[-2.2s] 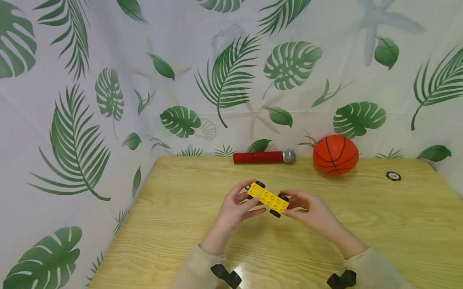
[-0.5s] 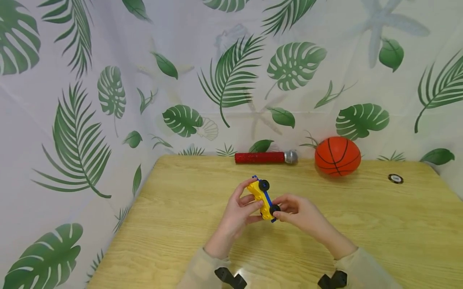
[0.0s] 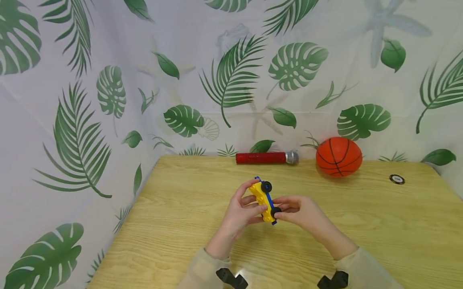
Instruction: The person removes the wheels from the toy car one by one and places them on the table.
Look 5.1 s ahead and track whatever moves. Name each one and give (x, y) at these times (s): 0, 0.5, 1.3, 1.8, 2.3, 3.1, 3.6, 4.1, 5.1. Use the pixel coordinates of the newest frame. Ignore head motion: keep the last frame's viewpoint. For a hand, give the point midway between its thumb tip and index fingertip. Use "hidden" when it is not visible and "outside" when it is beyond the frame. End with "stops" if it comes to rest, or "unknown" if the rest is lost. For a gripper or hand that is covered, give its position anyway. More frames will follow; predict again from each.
yellow and blue toy car: (263, 201) (265, 204) (266, 205) (266, 204) (264, 206) (255, 199) (252, 197) stops
black toy wheel: (276, 213) (277, 215) (277, 216) (277, 216) (278, 214) (280, 199) (281, 196) (281, 196) (280, 202)
black toy wheel: (266, 187) (268, 190) (270, 191) (270, 190) (266, 191) (254, 184) (249, 182) stops
left hand: (267, 189) (269, 191) (272, 192) (272, 192) (270, 193) (259, 187) (255, 185) stops
right hand: (276, 203) (277, 205) (278, 210) (278, 211) (280, 210) (284, 190) (285, 189) (285, 190) (284, 198)

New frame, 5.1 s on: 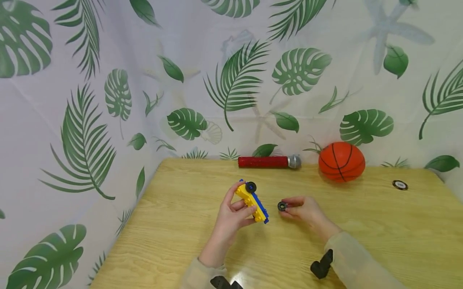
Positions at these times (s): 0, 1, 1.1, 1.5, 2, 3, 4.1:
black toy wheel: (250, 187) (251, 188) (251, 188) (250, 188) (250, 187) (256, 189) (262, 192)
right hand: (287, 202) (288, 204) (288, 204) (292, 199) (290, 190) (285, 186) (278, 186)

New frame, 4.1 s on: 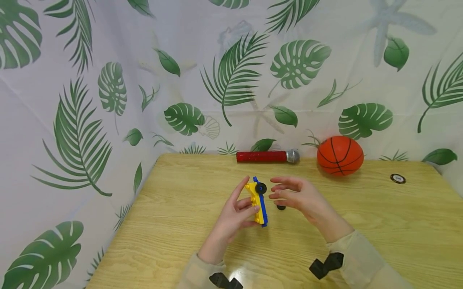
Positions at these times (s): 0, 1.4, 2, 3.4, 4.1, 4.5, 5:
yellow and blue toy car: (258, 202) (262, 204) (264, 205) (262, 210) stops
black toy wheel: (260, 188) (272, 191) (274, 195) (274, 200) stops
left hand: (259, 188) (265, 189) (267, 191) (266, 196) (268, 205) stops
right hand: (277, 182) (276, 184) (277, 186) (277, 193) stops

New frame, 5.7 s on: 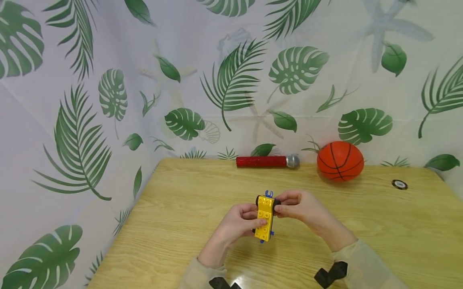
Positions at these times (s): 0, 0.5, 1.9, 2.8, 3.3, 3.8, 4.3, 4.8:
yellow and blue toy car: (265, 218) (264, 218) (264, 218) (266, 218) (266, 218) (259, 210) (256, 209) (253, 207)
black toy wheel: (276, 206) (275, 205) (276, 205) (278, 205) (279, 206) (285, 199) (293, 199) (305, 202)
black toy wheel: (258, 201) (257, 201) (257, 202) (259, 202) (259, 202) (251, 195) (249, 193) (247, 192)
left hand: (271, 210) (271, 208) (270, 208) (272, 208) (273, 208) (264, 201) (261, 199) (259, 198)
right hand: (277, 200) (277, 200) (277, 199) (279, 199) (280, 199) (286, 195) (293, 192) (304, 194)

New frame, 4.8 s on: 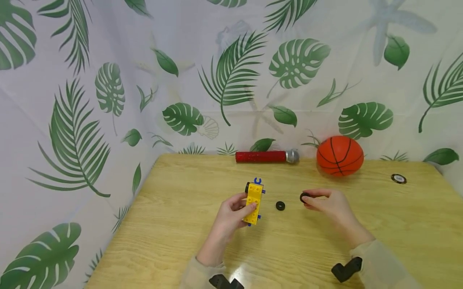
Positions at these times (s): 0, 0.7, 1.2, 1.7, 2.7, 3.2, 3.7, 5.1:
black toy wheel: (305, 197) (307, 202) (305, 203) (304, 205) (303, 207) (303, 208) (303, 208) hidden
black toy wheel: (247, 188) (245, 187) (243, 187) (244, 187) (247, 188) (249, 188) (258, 190) (272, 201)
right hand: (304, 190) (306, 194) (305, 196) (304, 199) (306, 200) (302, 187) (295, 181) (279, 192)

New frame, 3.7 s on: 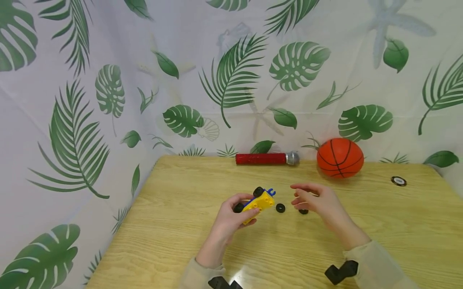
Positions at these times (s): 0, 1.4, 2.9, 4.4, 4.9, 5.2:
black toy wheel: (258, 192) (273, 203) (273, 211) (275, 216) stops
right hand: (296, 183) (279, 194) (274, 204) (275, 212) stops

